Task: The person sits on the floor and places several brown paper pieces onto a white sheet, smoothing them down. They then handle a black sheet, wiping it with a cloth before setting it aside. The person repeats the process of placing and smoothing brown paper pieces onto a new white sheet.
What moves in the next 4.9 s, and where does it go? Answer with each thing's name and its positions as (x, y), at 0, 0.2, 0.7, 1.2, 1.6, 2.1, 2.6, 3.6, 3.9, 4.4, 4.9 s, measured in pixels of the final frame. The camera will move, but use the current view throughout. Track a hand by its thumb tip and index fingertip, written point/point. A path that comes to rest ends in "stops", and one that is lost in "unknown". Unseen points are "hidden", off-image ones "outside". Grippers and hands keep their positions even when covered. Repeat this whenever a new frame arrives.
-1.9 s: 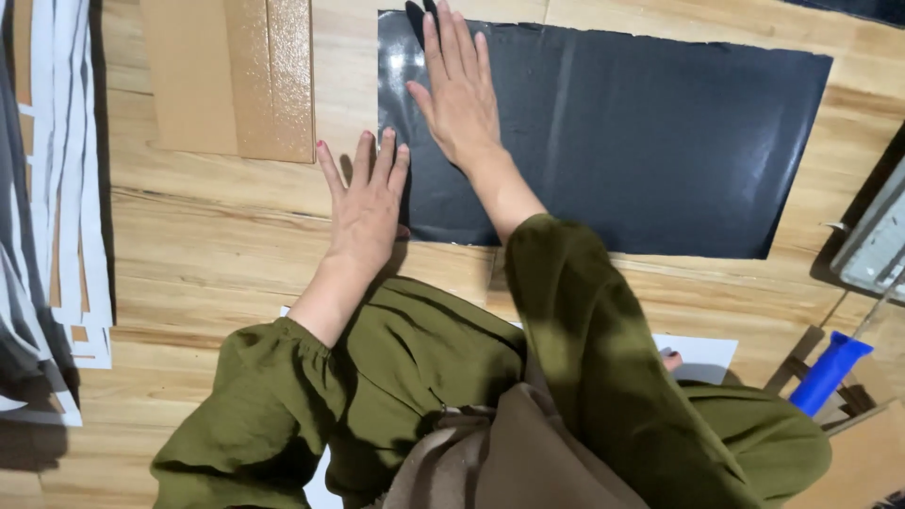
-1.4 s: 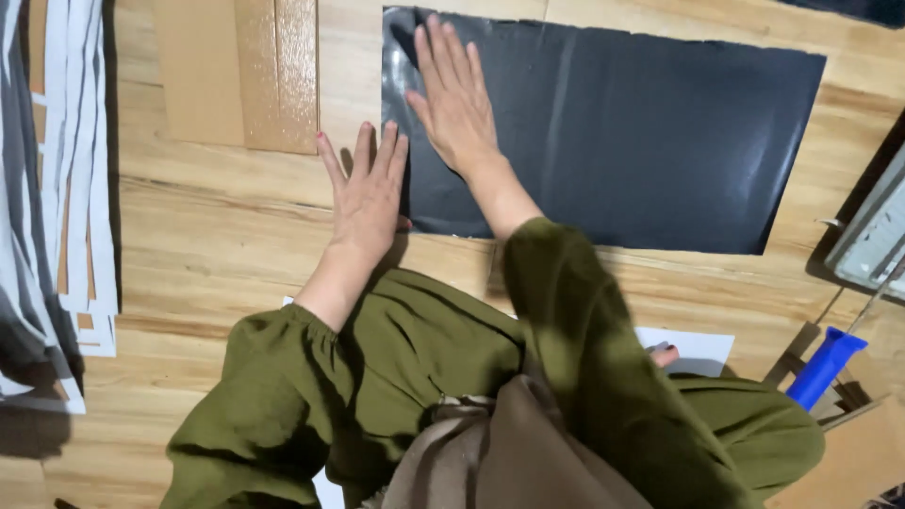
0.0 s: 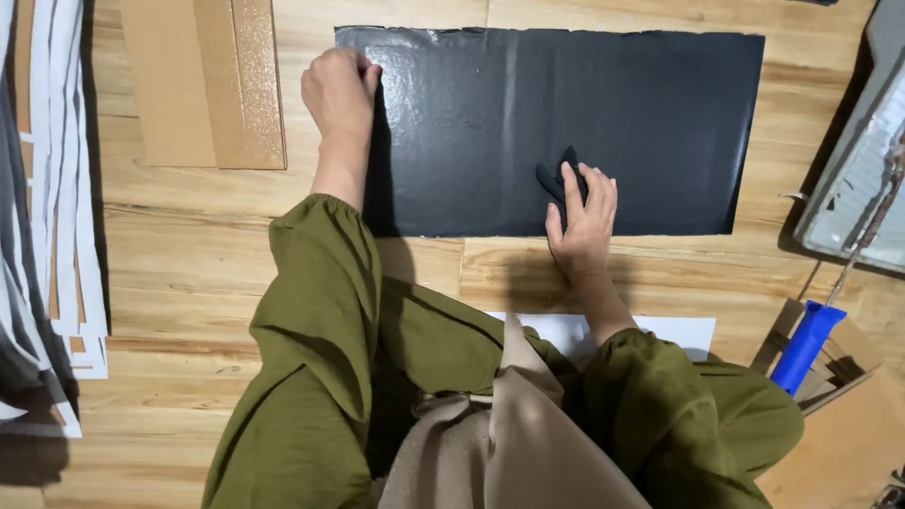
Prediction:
small black cloth: (563, 181) (563, 179) (565, 177) (567, 174) (569, 172) (564, 173) (564, 172) (550, 163) (529, 174) (510, 184) (389, 267)
left hand: (370, 72)/(362, 74) (367, 70)/(364, 75) (369, 65)/(368, 71) (367, 63)/(359, 63) (365, 65)/(360, 65) (361, 64)/(364, 65) (339, 50)/(344, 54) (42, 111)/(62, 121) (103, 367)/(111, 378) (123, 414)/(122, 425) (164, 364)/(182, 373)
right hand: (554, 207)/(566, 167) (554, 206)/(566, 168) (554, 204)/(567, 166) (554, 203)/(567, 164) (555, 203)/(569, 164) (553, 202)/(566, 164) (552, 202)/(565, 163) (542, 197)/(556, 154) (532, 194)/(544, 152) (534, 184)/(530, 156) (411, 271)/(413, 262)

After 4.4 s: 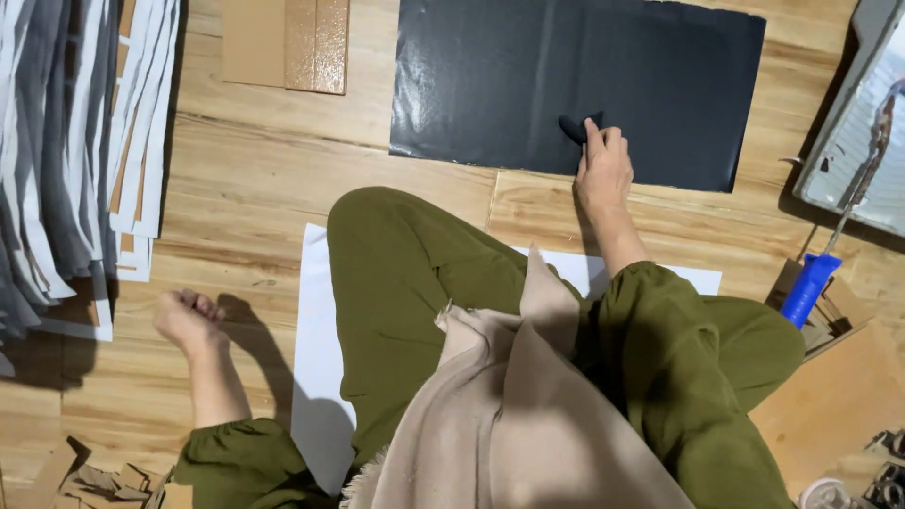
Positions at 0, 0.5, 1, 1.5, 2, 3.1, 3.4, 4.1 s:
black cover sheet with brown panels on its back: (573, 85) (573, 85) (573, 85) (573, 85) (586, 81) (591, 89) (605, 135) (569, 141)
small black cloth: (581, 130) (460, 189) (614, 250) stops
left hand: (180, 299)/(181, 306) (223, 260)/(238, 271) (277, 261)/(294, 258) (246, 301)/(223, 270) (403, 151)/(372, 139) (405, 129)/(403, 136) (366, 121)/(377, 123) (397, 131)/(374, 125)
right hand: (584, 149)/(586, 122) (461, 210)/(462, 204) (626, 228)/(631, 235) (691, 195)/(692, 202) (725, 180)/(749, 180) (759, 186)/(781, 188) (864, 198)/(891, 187) (747, 171)/(770, 176)

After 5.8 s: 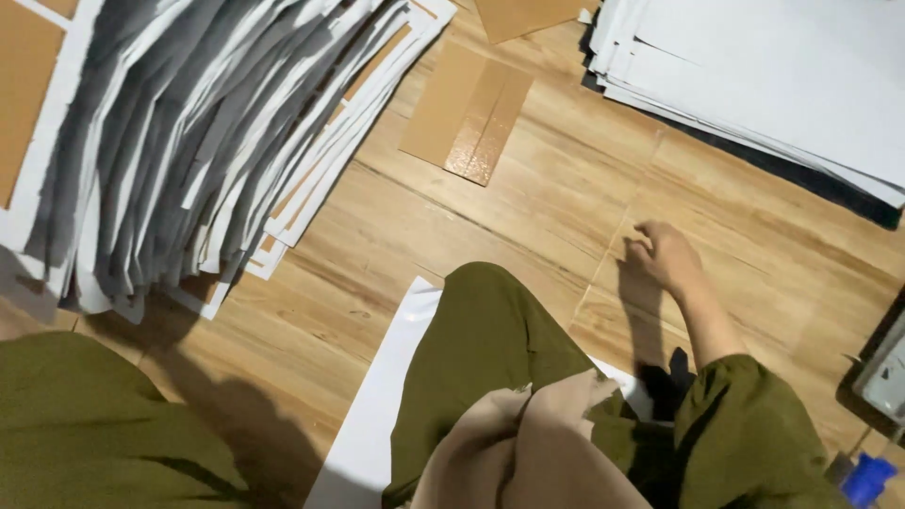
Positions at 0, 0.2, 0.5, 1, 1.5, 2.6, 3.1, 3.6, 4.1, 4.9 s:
white sheet: (778, 71) (778, 71) (778, 71) (818, 69) (780, 126) (651, 234) stops
right hand: (635, 246)/(640, 227) (696, 283)/(718, 269) (700, 284)/(739, 271) (714, 281)/(755, 269) (711, 299)/(758, 296) (681, 300)/(732, 289) (566, 276)/(591, 250) (840, 404)/(895, 399) outside outside

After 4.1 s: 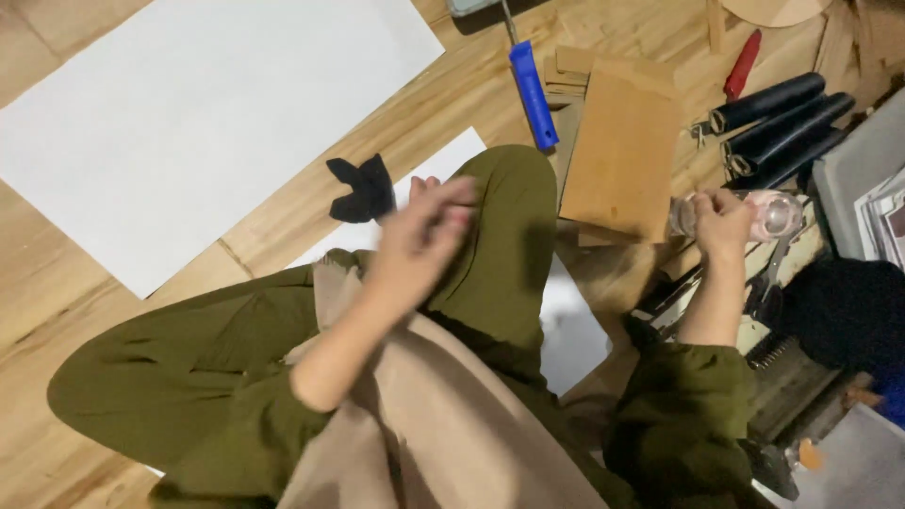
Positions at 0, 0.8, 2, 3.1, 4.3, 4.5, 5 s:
large brown cardboard panel: (622, 148) (700, 171) (464, 63) (115, 132) (102, 135) (99, 135) (90, 137)
left hand: (453, 226)/(460, 185) (674, 194)/(647, 178) (319, 102)/(307, 86) (24, 163)/(27, 160) stops
right hand: (704, 195)/(699, 192) (745, 221)/(738, 224) (569, 65)/(579, 46) (197, 86)/(198, 87) (201, 84)/(204, 88) stops

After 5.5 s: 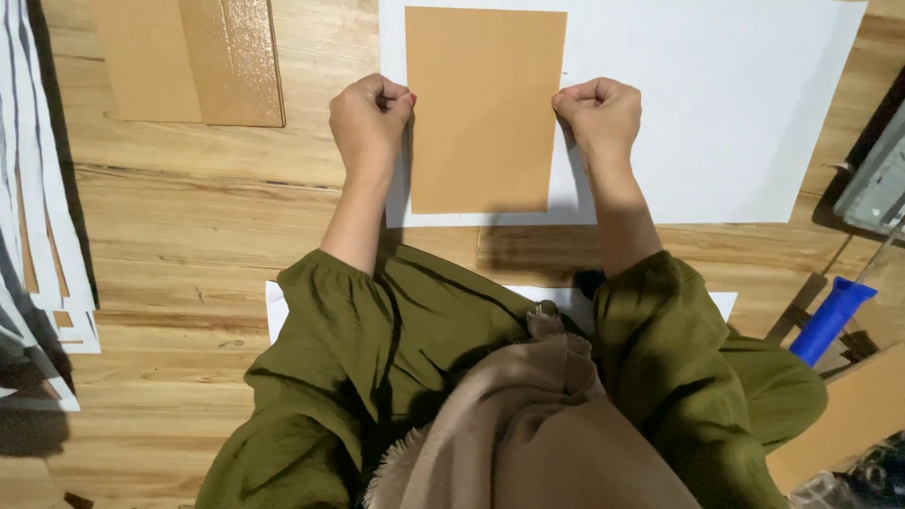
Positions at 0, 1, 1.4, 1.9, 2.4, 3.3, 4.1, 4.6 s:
large brown cardboard panel: (484, 113) (483, 106) (474, 115) (458, 107) stops
narrow brown cardboard strip: (209, 59) (209, 59) (209, 59) (209, 59) (201, 36) outside (594, 114) (590, 82)
narrow brown cardboard strip: (253, 61) (253, 61) (253, 61) (253, 61) (253, 61) (259, 2) (365, 18) (365, 18)
left hand: (405, 101)/(408, 103) (400, 99)/(400, 76) (393, 114)/(393, 89) (284, 16)/outside (222, 35)/(173, 33) outside/(204, 1) (566, 126)/(574, 126) (534, 157)/(523, 81)
right hand: (560, 98)/(565, 101) (561, 97)/(565, 98) (551, 107)/(554, 103) (525, 121)/(523, 128) (524, 110)/(521, 125) (535, 87)/(526, 89) (569, 189)/(562, 183) (604, 146)/(599, 151)

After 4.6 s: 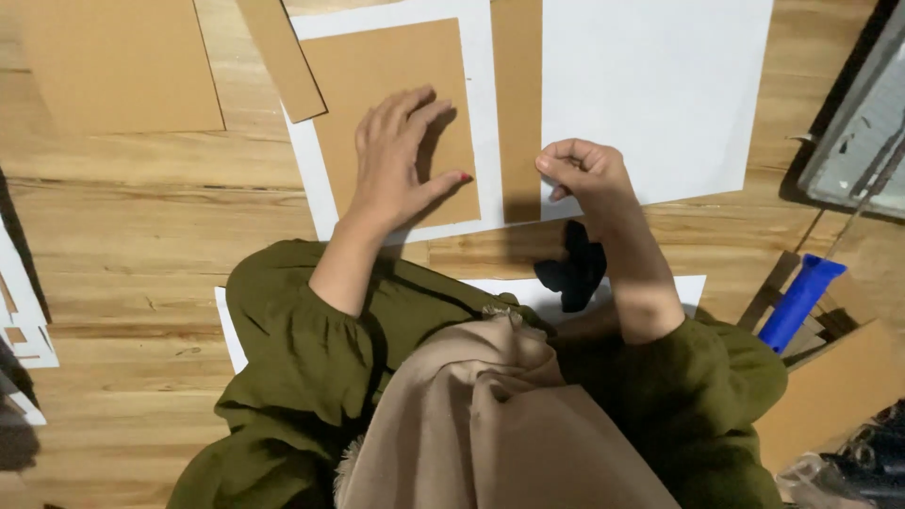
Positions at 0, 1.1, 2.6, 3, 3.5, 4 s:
left hand: (473, 175)/(455, 102) (494, 200)/(464, 82) (484, 196)/(477, 83) stops
right hand: (541, 161)/(539, 165) (538, 148)/(539, 150) (528, 148)/(526, 152) stops

